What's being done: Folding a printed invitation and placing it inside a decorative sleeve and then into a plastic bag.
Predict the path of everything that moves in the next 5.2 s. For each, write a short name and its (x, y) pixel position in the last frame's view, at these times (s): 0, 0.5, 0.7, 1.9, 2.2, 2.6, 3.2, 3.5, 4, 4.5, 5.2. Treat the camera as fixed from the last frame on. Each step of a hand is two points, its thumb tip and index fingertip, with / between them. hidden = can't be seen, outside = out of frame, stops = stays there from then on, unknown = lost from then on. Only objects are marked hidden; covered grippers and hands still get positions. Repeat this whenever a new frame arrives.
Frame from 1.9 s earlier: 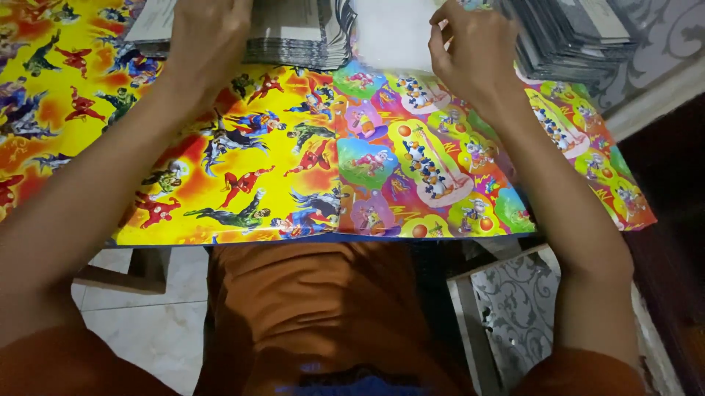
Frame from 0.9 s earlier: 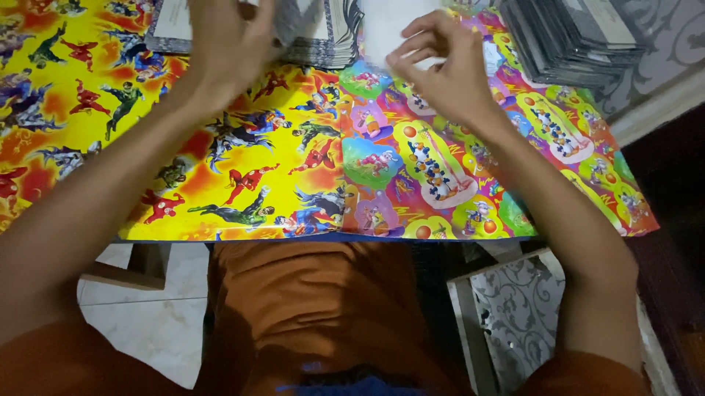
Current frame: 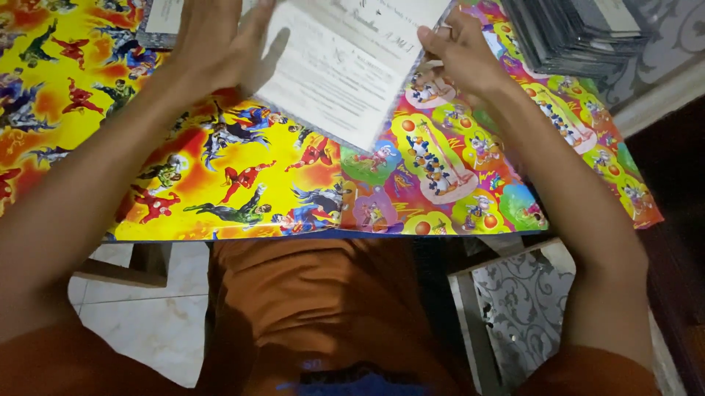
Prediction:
printed invitation card with blue border: (344, 61) (350, 80) (353, 89) (349, 81) (349, 82) (352, 90) (365, 92) (354, 107) (352, 116) stops
left hand: outside (308, 43)/(302, 16) (314, 71)/(315, 68) (331, 104)/(333, 99) (319, 95)/(317, 102) (318, 91)/(311, 110) (296, 55)/(320, 53) (307, 64)/(295, 47) (324, 142)/(321, 121) (324, 145)/(298, 132) (318, 149)/(304, 134)
right hand: (422, 32)/(418, 18) (405, 60)/(428, 61) (414, 47)/(429, 56) (373, 188)/(349, 121) (383, 177)/(363, 132) (417, 175)/(375, 135) (416, 63)/(419, 57) (398, 90)/(406, 79) (379, 115)/(379, 93) (353, 162)/(327, 127) (368, 152)/(397, 155)

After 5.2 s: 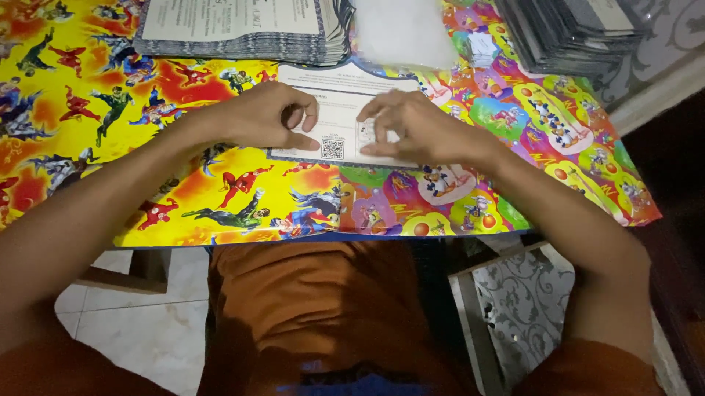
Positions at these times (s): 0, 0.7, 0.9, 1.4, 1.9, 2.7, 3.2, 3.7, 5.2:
printed invitation card with blue border: (345, 119) (343, 120) (344, 118) (346, 129) (349, 131) (350, 160) (351, 143) (353, 123) (343, 82)
left hand: (315, 152)/(301, 137) (285, 165)/(286, 138) (302, 146)/(297, 119) (313, 118)/(318, 90) (314, 103)/(317, 97) (333, 120)/(329, 116) (316, 86)/(305, 101) (302, 62)/(305, 73) (314, 70)/(314, 103)
right hand: (364, 154)/(394, 156) (394, 142)/(398, 102) (383, 128)/(376, 65) (386, 130)/(371, 98) (373, 107)/(372, 97) (358, 115)/(385, 129) (382, 98)/(399, 120) (402, 75)/(401, 97) (376, 91)/(368, 96)

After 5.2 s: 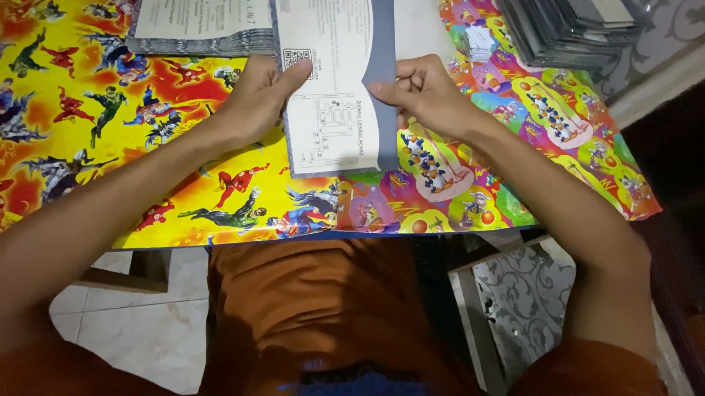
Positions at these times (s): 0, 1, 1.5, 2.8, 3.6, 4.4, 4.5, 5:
printed invitation card with blue border: (339, 79) (335, 61) (343, 60) (373, 123) (317, 121) stops
left hand: (309, 68)/(310, 101) (307, 62)/(282, 1) (318, 77)/(306, 28) (335, 174)/(347, 57) (306, 162)/(300, 78) (333, 148)/(345, 100) (334, 149)/(336, 91) (335, 148)/(330, 85)
right hand: (373, 88)/(365, 94) (372, 77)/(378, 22) (374, 71)/(386, 56) (383, 70)/(386, 47) (395, 52)/(386, 27) (391, 60)/(393, 48) (369, 81)/(369, 56) (342, 141)/(338, 89)

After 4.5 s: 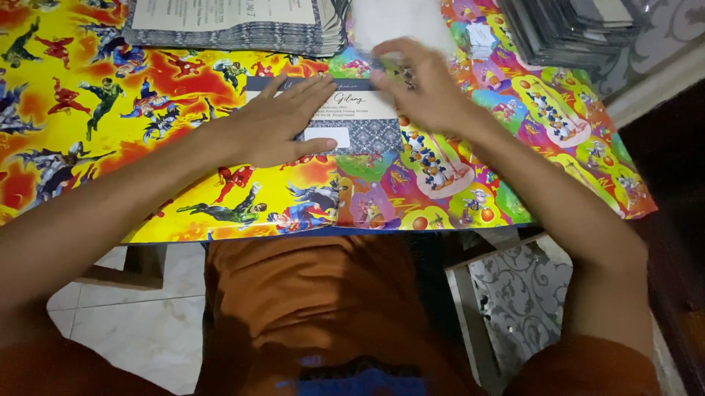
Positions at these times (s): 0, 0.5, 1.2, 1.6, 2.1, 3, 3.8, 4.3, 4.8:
printed invitation card with blue border: (321, 114) (323, 116) (323, 117) (320, 118) (324, 119) (296, 115) (257, 116) (245, 111) (236, 109)
clear plastic bag: hidden hidden hidden hidden hidden (392, 26) (397, 27) (402, 26) (411, 25)
left hand: (335, 144)/(337, 86) (335, 143)/(331, 80) (286, 156)/(271, 72) (272, 158)/(259, 72) (316, 120)/(323, 52) (328, 126)/(333, 103) (319, 150)/(343, 96) (329, 141)/(337, 112) (323, 134)/(326, 66)
right hand: (371, 77)/(371, 51) (343, 137)/(339, 85) (375, 153)/(379, 77) (384, 156)/(382, 80) (420, 35)/(425, 35) (403, 60)/(407, 24) (405, 61)/(415, 48) (444, 29)/(451, 4) (492, 1)/outside

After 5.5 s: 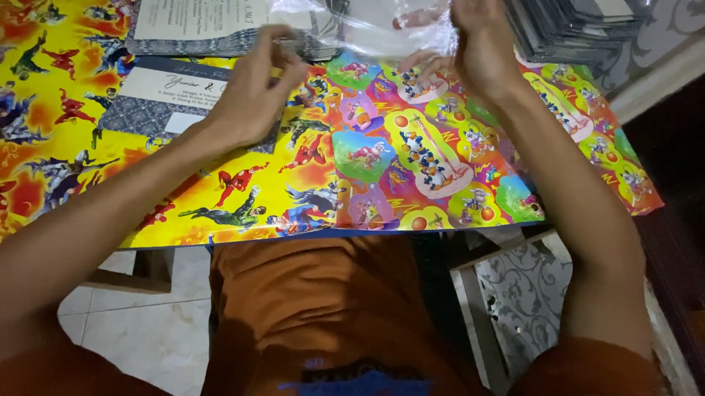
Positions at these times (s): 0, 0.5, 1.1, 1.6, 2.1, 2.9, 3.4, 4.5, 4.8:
clear plastic bag: (369, 27) (367, 38) (359, 45) (351, 32) (375, 36) (325, 94) (323, 48) (365, 145) (369, 149)
left hand: (304, 68)/(299, 44) (288, 45)/(290, 36) (282, 37)/(287, 34) (266, 32)/(257, 14) (295, 50)/(296, 41) (312, 80)/(290, 57) (273, 36)/(259, 18) (320, 90)/(302, 95) (329, 111)/(307, 108)
right hand: outside (438, 3)/outside (409, 33)/(408, 31) (436, 10)/(432, 11) unknown

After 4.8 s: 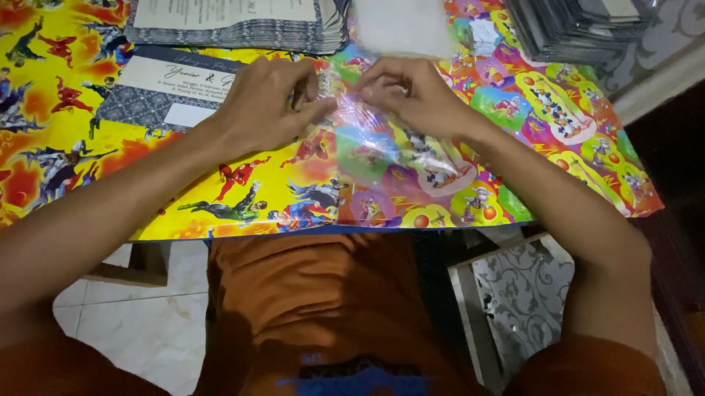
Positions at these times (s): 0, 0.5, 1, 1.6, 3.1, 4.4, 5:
clear plastic bag: (372, 145) (370, 149) (363, 136) (376, 126) (395, 158) (402, 136) (402, 136)
left hand: (333, 106)/(311, 103) (329, 83)/(326, 91) (329, 55)/(324, 72) (343, 42)/(332, 35) (339, 82)/(335, 88) (339, 95)/(330, 103) (338, 80)/(333, 94)
right hand: (360, 95)/(356, 93) (358, 110)/(343, 97) (345, 74)/(338, 89) (349, 60)/(338, 72) (352, 99)/(348, 105) (363, 72)/(373, 92) (361, 100)/(405, 107)

